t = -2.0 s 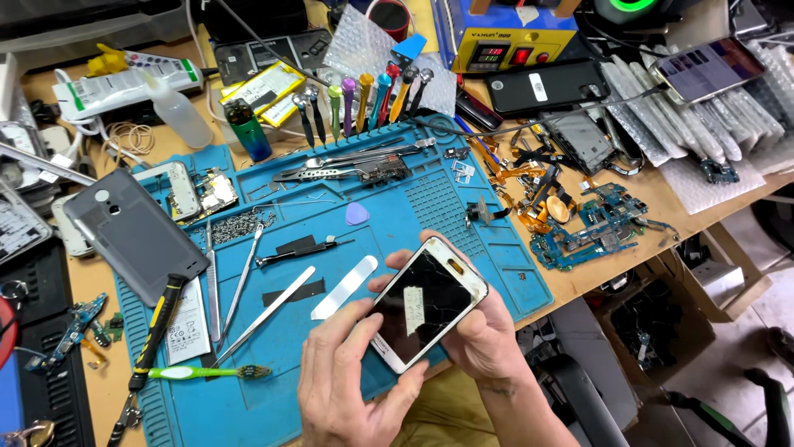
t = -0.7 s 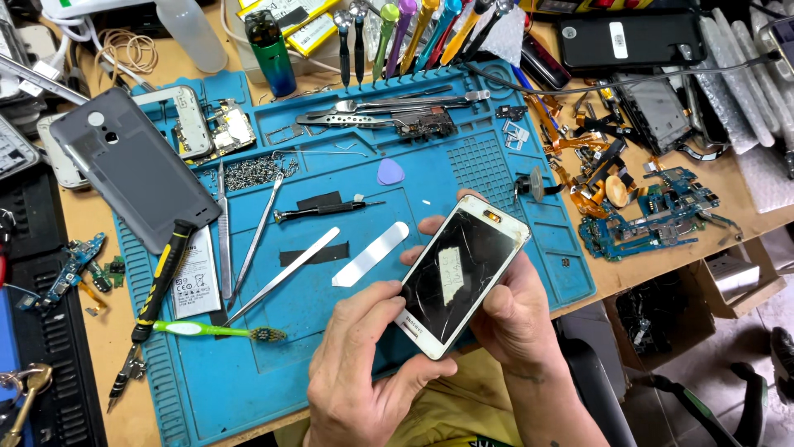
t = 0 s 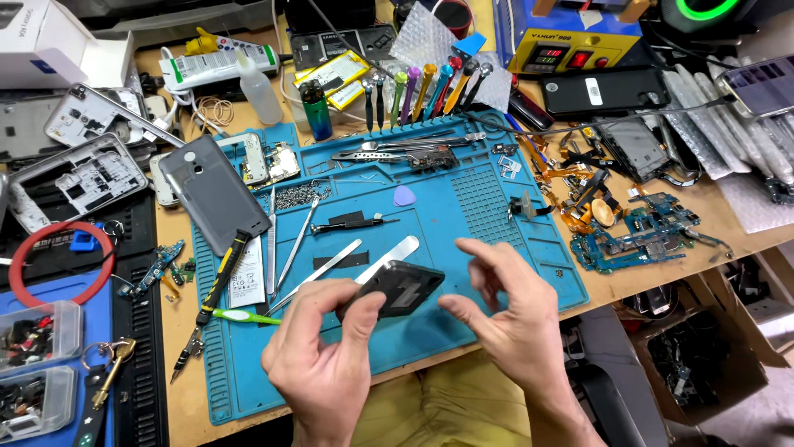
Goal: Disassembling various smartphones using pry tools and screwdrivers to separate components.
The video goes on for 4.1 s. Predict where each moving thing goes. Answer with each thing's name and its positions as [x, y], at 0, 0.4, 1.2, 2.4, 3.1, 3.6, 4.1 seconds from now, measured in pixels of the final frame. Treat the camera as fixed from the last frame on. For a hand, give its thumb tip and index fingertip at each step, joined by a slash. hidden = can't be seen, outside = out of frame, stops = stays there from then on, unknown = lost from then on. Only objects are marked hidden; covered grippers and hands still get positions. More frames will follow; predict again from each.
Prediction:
white smartphone with cracked screen: [395, 289] [408, 281] [418, 277] [427, 280] [429, 280] [428, 278] [427, 273]
left hand: [376, 298]/[361, 301] [401, 282]/[384, 274] [404, 297]/[379, 296] [416, 293]/[393, 297] stops
right hand: [444, 291]/[462, 236] [429, 279]/[429, 258] [434, 284]/[438, 264] [427, 285]/[453, 272] stops

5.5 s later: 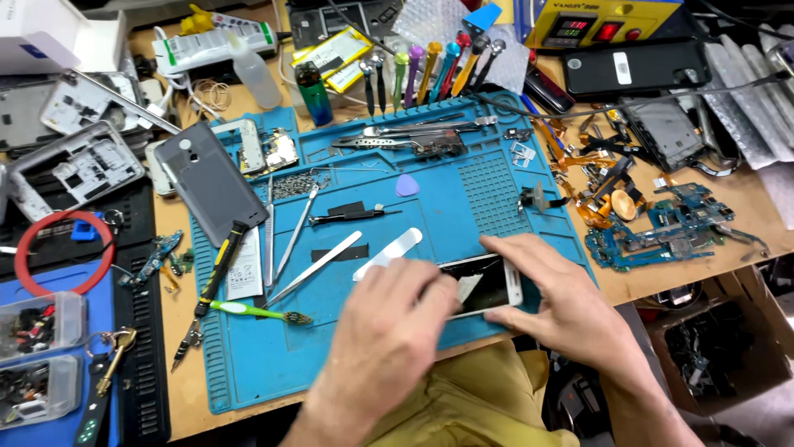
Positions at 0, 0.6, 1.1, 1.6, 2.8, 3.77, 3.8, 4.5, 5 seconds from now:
white smartphone with cracked screen: [465, 287] [461, 284] [462, 283] [466, 283] [475, 294] [481, 291] stops
left hand: [476, 312]/[456, 286] [399, 198]/[405, 196] [404, 193]/[407, 199] [462, 246]/[467, 248] [445, 278]/[442, 285] [430, 261]/[431, 270] [434, 262]/[433, 270] [415, 271]/[420, 271] [437, 272]/[444, 262]
right hand: [487, 317]/[485, 240] [479, 320]/[480, 235] [473, 321]/[483, 224] [473, 319]/[489, 221] [479, 329]/[499, 251] [479, 322]/[500, 254] [480, 322]/[500, 254] [478, 322]/[504, 247] [476, 325]/[503, 233]

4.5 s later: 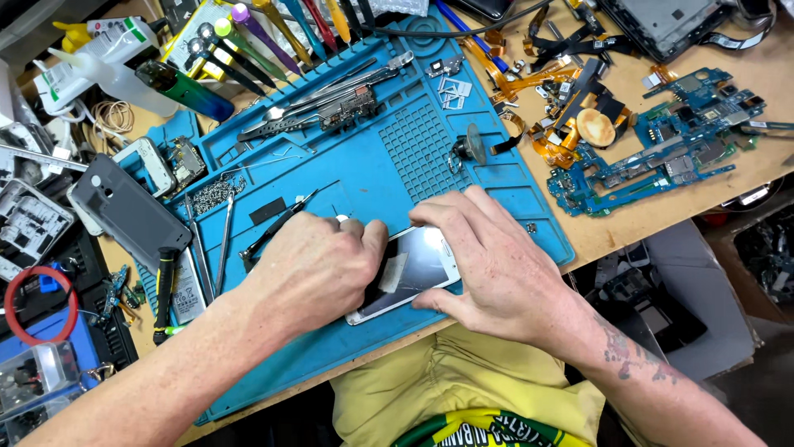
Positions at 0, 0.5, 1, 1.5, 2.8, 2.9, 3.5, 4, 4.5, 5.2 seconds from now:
white smartphone with cracked screen: [401, 272] [401, 271] [390, 272] [391, 273] [379, 266] [380, 266] [380, 267] [382, 269] [383, 268] [389, 266]
left hand: [350, 257]/[355, 256] [372, 254]/[380, 240] [302, 271]/[319, 265] [300, 283]/[309, 270] [306, 292]/[321, 309] [306, 291]/[323, 305] [308, 293]/[320, 314] [309, 305]/[312, 300] [311, 286]/[309, 293] [313, 309]/[316, 322]
right hand: [411, 307]/[417, 219] [414, 308]/[413, 203] [410, 307]/[398, 231] [407, 307]/[397, 233] [397, 306]/[390, 231] [397, 302]/[385, 229] [400, 305]/[386, 229] [401, 306]/[390, 229] stops

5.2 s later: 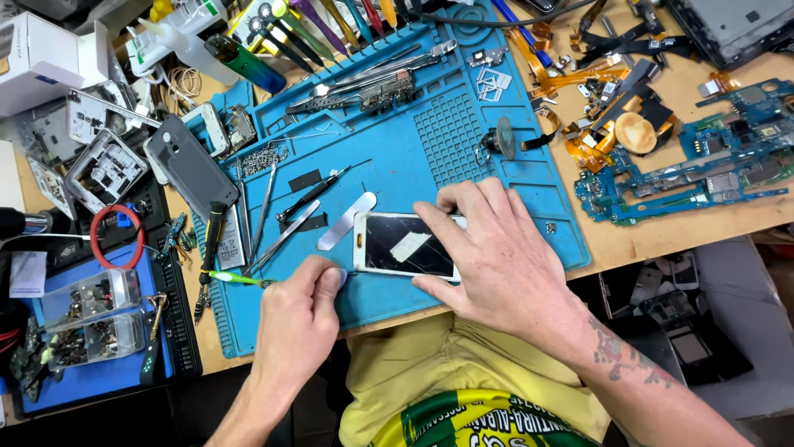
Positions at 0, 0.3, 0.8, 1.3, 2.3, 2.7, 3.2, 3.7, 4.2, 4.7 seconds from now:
white smartphone with cracked screen: [411, 245] [400, 263] [387, 246] [402, 258] [420, 264] [454, 277] [458, 279] [438, 265] [455, 275] [399, 256]
purple triangular opening pick: [341, 277] [321, 292] [335, 251] hidden hidden hidden hidden hidden hidden hidden
left hand: [337, 275]/[338, 287] [327, 289]/[335, 301] [333, 253]/[345, 262] [342, 238]/[350, 229] [392, 236]/[372, 244] [428, 233]/[421, 243] [440, 230]/[421, 236] [388, 231]/[388, 243] [433, 234]/[428, 234] [350, 232]/[341, 241]
right hand: [416, 285]/[420, 211] [404, 274]/[420, 240] [384, 310]/[399, 230] [446, 306]/[446, 249] [391, 323]/[368, 291] [401, 322]/[372, 298] [399, 316]/[380, 298] [403, 320]/[375, 295] [393, 324]/[370, 299] [386, 315]/[361, 279]

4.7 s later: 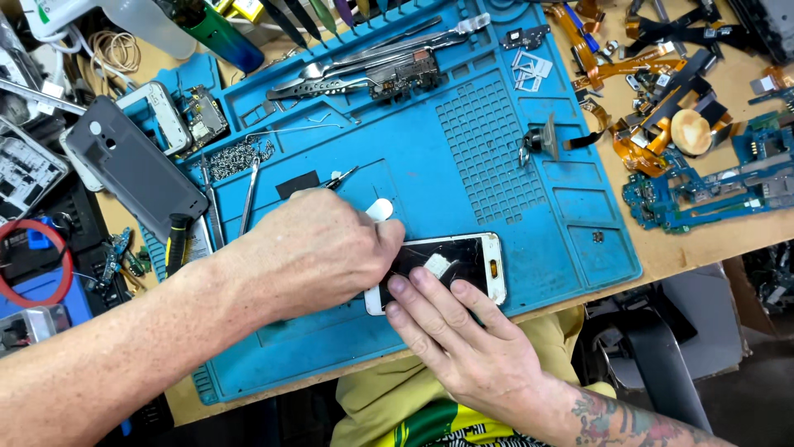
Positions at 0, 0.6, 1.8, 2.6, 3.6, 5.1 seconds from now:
white smartphone with cracked screen: [435, 272] [434, 268] [437, 261] [409, 275] [402, 284] [479, 234]
left hand: [363, 241]/[355, 253] [333, 249]/[362, 221] [347, 297]/[343, 310] [346, 300]/[343, 288] [334, 235]/[314, 242] [308, 263]/[322, 268]
right hand: [427, 345]/[389, 301] [424, 347]/[388, 302] [430, 343]/[393, 301] [384, 304]/[379, 231] [371, 322]/[384, 234] [464, 245]/[475, 209]

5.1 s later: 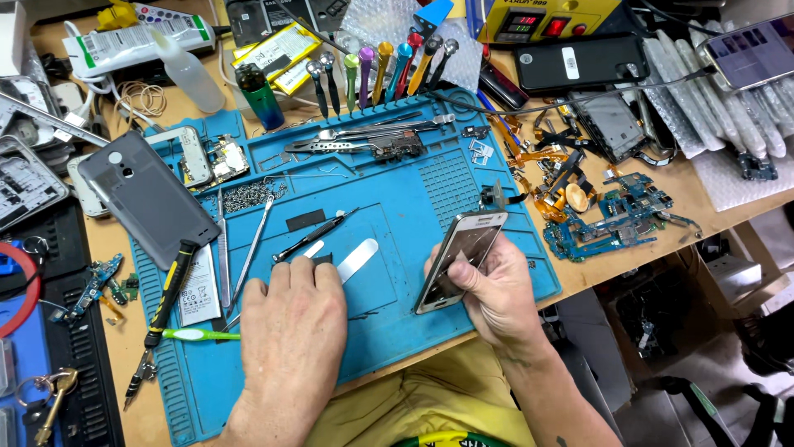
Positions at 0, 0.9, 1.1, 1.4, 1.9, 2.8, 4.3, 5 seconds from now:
white smartphone with cracked screen: [459, 261] [462, 238] [463, 240] [464, 245] [463, 248] [474, 249] [488, 246] [493, 244]
wide flat metal pry blade: [355, 261] [357, 249] [357, 246] [390, 295] [400, 294] [429, 301] [455, 311] [461, 315]
left hand: [310, 292]/[322, 296] [331, 303]/[329, 304] [372, 287]/[360, 222] [422, 261]/[415, 266] [423, 252]/[416, 258] [444, 255]/[438, 268] [462, 268]/[457, 267] [463, 281]/[459, 279]
right hand: [451, 266]/[453, 245] [458, 240]/[465, 196] [457, 242]/[462, 197] [453, 250]/[463, 211] [450, 253]/[458, 222] [462, 254]/[470, 220] [480, 254]/[486, 214] [487, 260]/[496, 224]

